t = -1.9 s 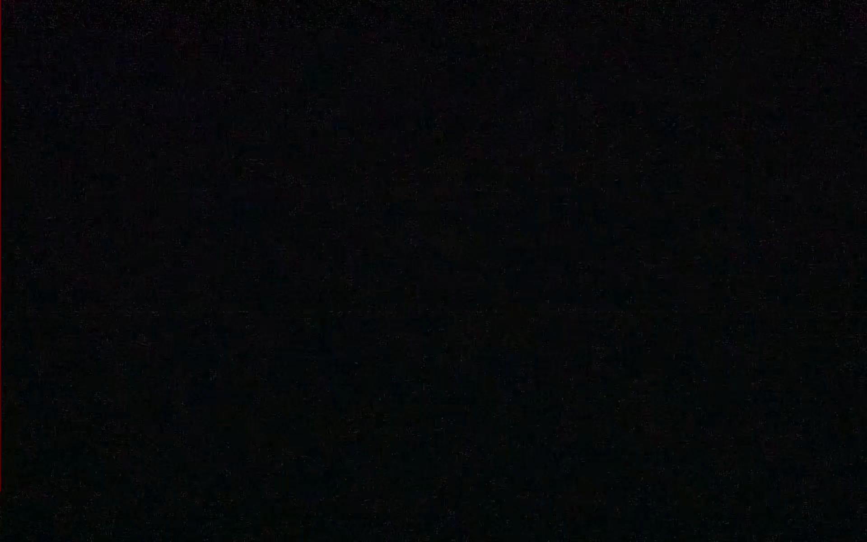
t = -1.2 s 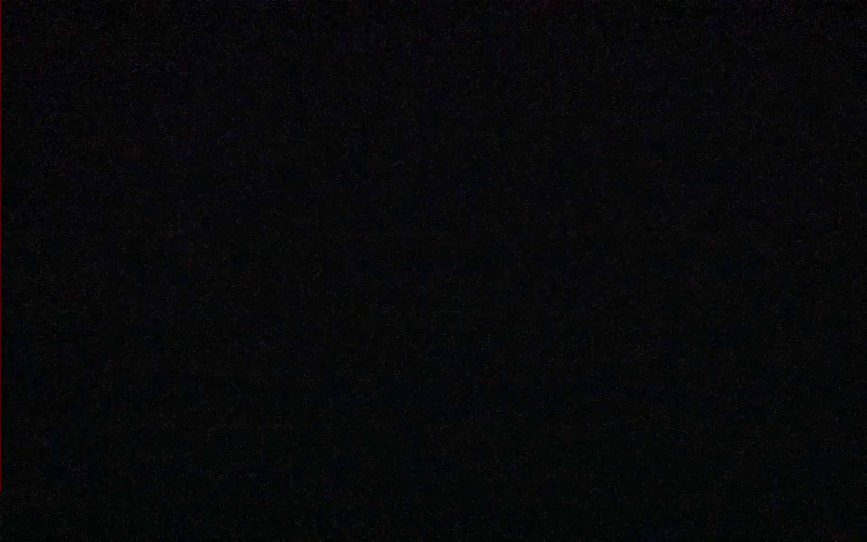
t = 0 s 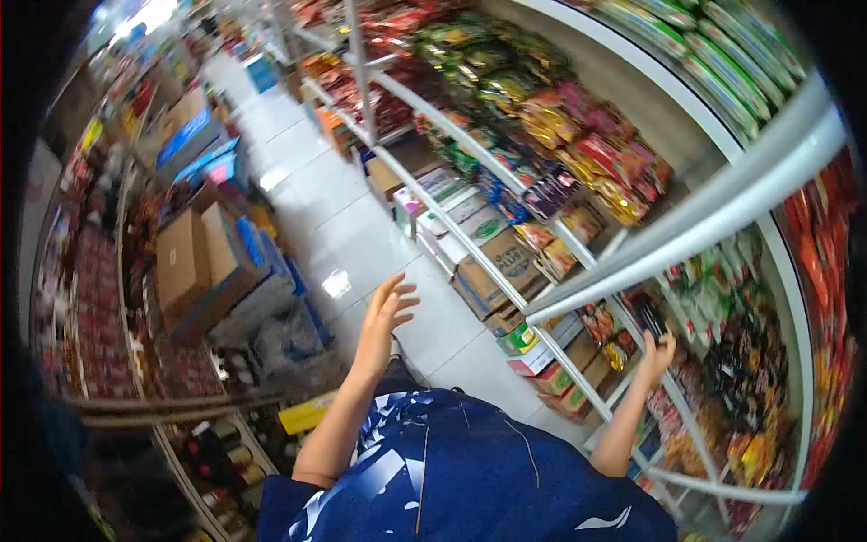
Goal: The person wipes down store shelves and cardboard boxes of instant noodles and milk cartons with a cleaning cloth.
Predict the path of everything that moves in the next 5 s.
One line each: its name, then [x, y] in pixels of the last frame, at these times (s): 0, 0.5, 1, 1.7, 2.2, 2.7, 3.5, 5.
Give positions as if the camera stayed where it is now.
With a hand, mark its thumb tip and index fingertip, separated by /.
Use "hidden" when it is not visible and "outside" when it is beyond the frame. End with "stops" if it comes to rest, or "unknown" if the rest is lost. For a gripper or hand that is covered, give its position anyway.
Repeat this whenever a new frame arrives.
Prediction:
black plastic case: [649, 317] [588, 352] [338, 251] [156, 167] [176, 132] [175, 117] [103, 163] [103, 163]
dark grey patterned cleaning cloth: hidden hidden [212, 128] [212, 128] [212, 128] [173, 148] [113, 192] [119, 236]
left hand: [385, 301]/[394, 281] [200, 314]/[213, 313] [150, 305]/[155, 304] [155, 196]/[159, 195] [187, 137]/[190, 131] [174, 148]/[175, 141] [111, 191]/[112, 187] [113, 242]/[116, 230]
right hand: [646, 330]/[658, 334] [588, 362]/[604, 363] [319, 373]/[348, 366] [158, 185]/[168, 159] [179, 148]/[189, 124] [180, 120]/[183, 111] [108, 169]/[107, 163] [124, 295]/[122, 295]

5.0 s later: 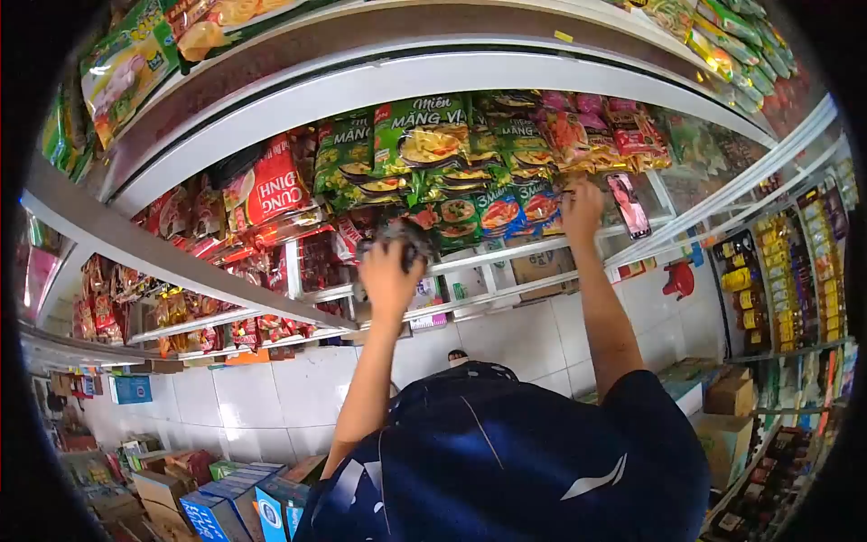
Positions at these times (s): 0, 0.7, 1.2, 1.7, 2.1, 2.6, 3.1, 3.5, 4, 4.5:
dark grey patterned cleaning cloth: [401, 244] [451, 233] [427, 251] [409, 255] [382, 269] [443, 249] [502, 251] [402, 276] [353, 405] [355, 416]
left hand: [408, 261]/[388, 242] [356, 307]/[331, 274] [348, 310]/[331, 274] [349, 310]/[331, 272] [346, 312]/[320, 278] [346, 314]/[320, 281] [340, 332]/[315, 304] [270, 327]/[253, 305] [272, 431]/[249, 410] [274, 446]/[248, 424]
right hand: [563, 197]/[570, 188] [441, 241]/[453, 222] [415, 257]/[429, 245] [405, 261]/[416, 253] [377, 275]/[386, 255] [435, 254]/[451, 241] [485, 247]/[497, 237] [390, 277]/[400, 260] [353, 413]/[350, 393] [355, 428]/[367, 415]

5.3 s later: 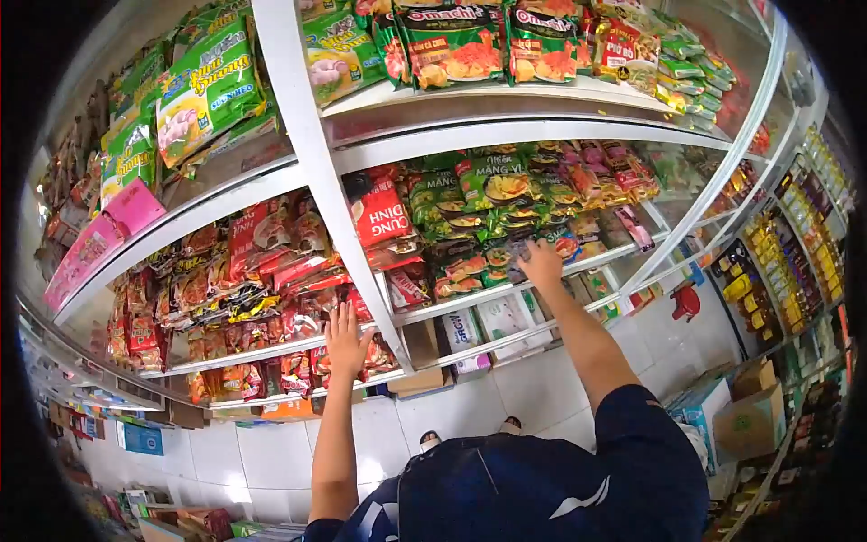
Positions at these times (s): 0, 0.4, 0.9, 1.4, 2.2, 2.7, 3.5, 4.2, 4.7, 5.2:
dark grey patterned cleaning cloth: [523, 259] [483, 275] [401, 299] [517, 268] [504, 316] [475, 327] [518, 330] [516, 327] [423, 338] [401, 338]
left hand: [372, 330]/[349, 305] [370, 329]/[349, 307] [364, 317]/[364, 301] [365, 323]/[362, 315] [354, 343]/[327, 329] [353, 348]/[327, 332] [354, 349]/[328, 336] [348, 356]/[324, 336] unknown
right hand: [514, 261]/[524, 248] [483, 276]/[489, 261] [406, 289]/[415, 280] [528, 266]/[531, 253] [518, 320]/[520, 289] [482, 336]/[489, 313] [518, 330]/[501, 323] [520, 329]/[504, 321] [439, 331]/[423, 331] [415, 341]/[407, 333]

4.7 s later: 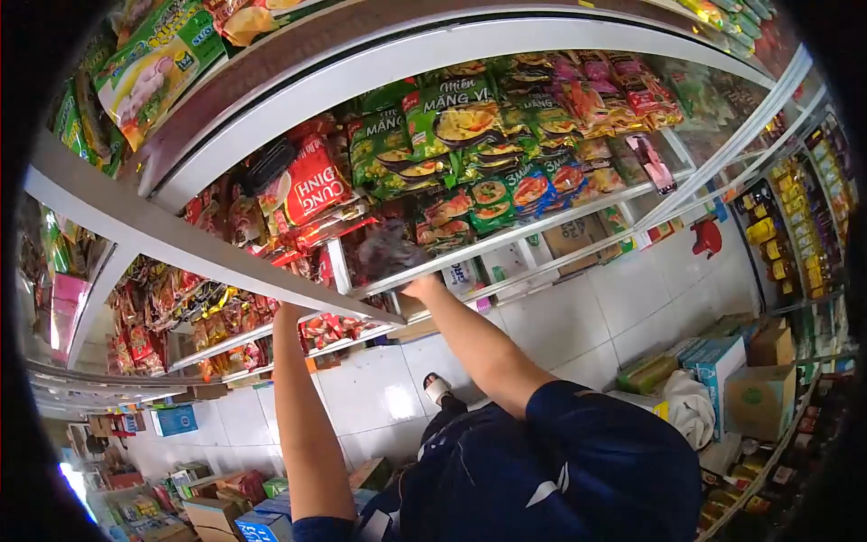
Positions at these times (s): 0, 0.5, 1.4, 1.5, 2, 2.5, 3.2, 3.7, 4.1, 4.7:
dark grey patterned cleaning cloth: [390, 252] [380, 255] [482, 227] [528, 208] [522, 249] [525, 218] [385, 265] [348, 291] [291, 325] [302, 316]
right hand: [407, 242]/[389, 244] [393, 256]/[387, 249] [501, 232]/[488, 224] [541, 222]/[531, 214] [531, 249]/[528, 227] [525, 232]/[530, 211] [398, 272]/[387, 250] [385, 292]/[383, 277] [411, 303]/[406, 283] [411, 306]/[403, 283]

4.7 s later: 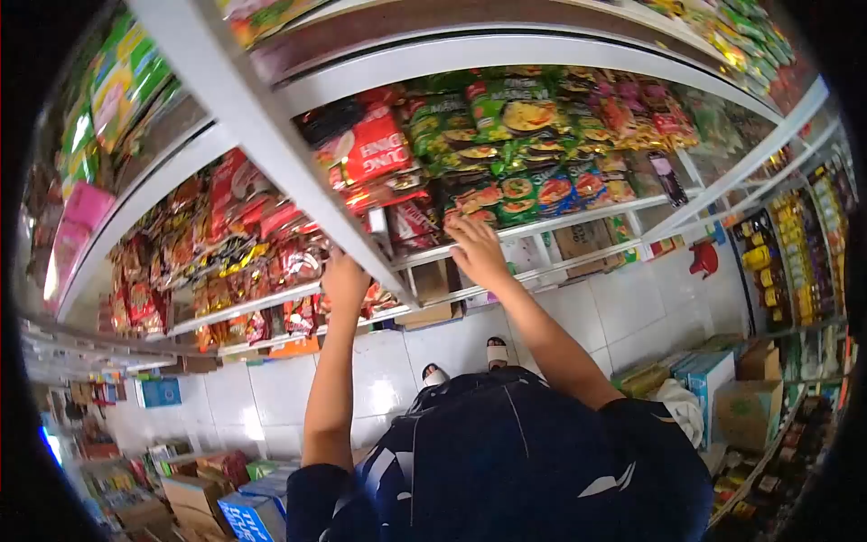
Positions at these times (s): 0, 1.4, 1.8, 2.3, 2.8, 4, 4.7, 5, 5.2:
dark grey patterned cleaning cloth: [339, 255] [303, 269] [309, 279] [316, 290] [335, 263] [208, 311] [208, 308] [184, 314] [210, 307]
smartphone with lit screen: [668, 179] [668, 179] [666, 178] [665, 179] [670, 184] [626, 181] stops
left hand: [365, 266]/[354, 254] [309, 278]/[292, 267] [322, 268]/[311, 264] [323, 277]/[310, 276] [344, 273]/[324, 257] [209, 317]/[200, 300] [212, 312]/[205, 299] [191, 315]/[185, 312] [219, 308]/[217, 300]
right hand: [453, 249]/[448, 228] [644, 182]/[647, 169] [657, 171]/[673, 153] [651, 169]/[657, 146] [657, 169]/[660, 147] [292, 321]/[280, 288] [294, 324]/[277, 290] stops

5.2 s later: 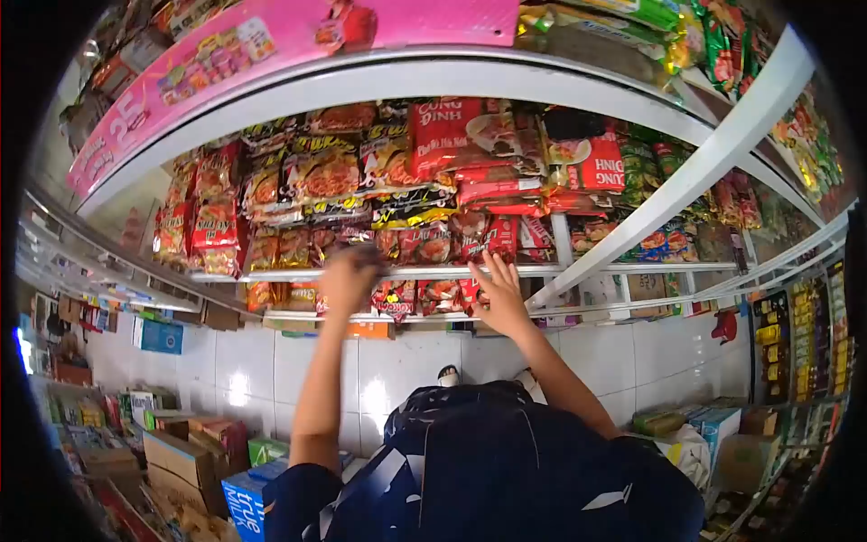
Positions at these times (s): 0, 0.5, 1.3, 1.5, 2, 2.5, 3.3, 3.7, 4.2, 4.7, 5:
dark grey patterned cleaning cloth: [359, 260] [301, 264] [363, 11] [264, 60] [94, 165] [108, 152] [594, 51] [633, 71] [623, 67] [625, 79] [601, 103]
left hand: [377, 265]/[371, 254] [307, 269]/[297, 265] [396, 57]/outside [274, 77]/[231, 24] [91, 164]/[66, 158] [102, 150]/[84, 131] [321, 109]/[305, 59] [319, 105]/[312, 65] [310, 105]/[307, 65] [309, 113]/[305, 64] [311, 113]/[307, 62]
right hand: [475, 304]/[472, 263] [475, 302]/[472, 268] [599, 89]/[592, 74] [598, 82]/[590, 64] [633, 83]/[628, 65] [491, 60]/[505, 39] [605, 82]/[626, 33] [645, 78]/[652, 42] [629, 81]/[632, 41] [625, 97]/[652, 63] [583, 116]/[625, 92]

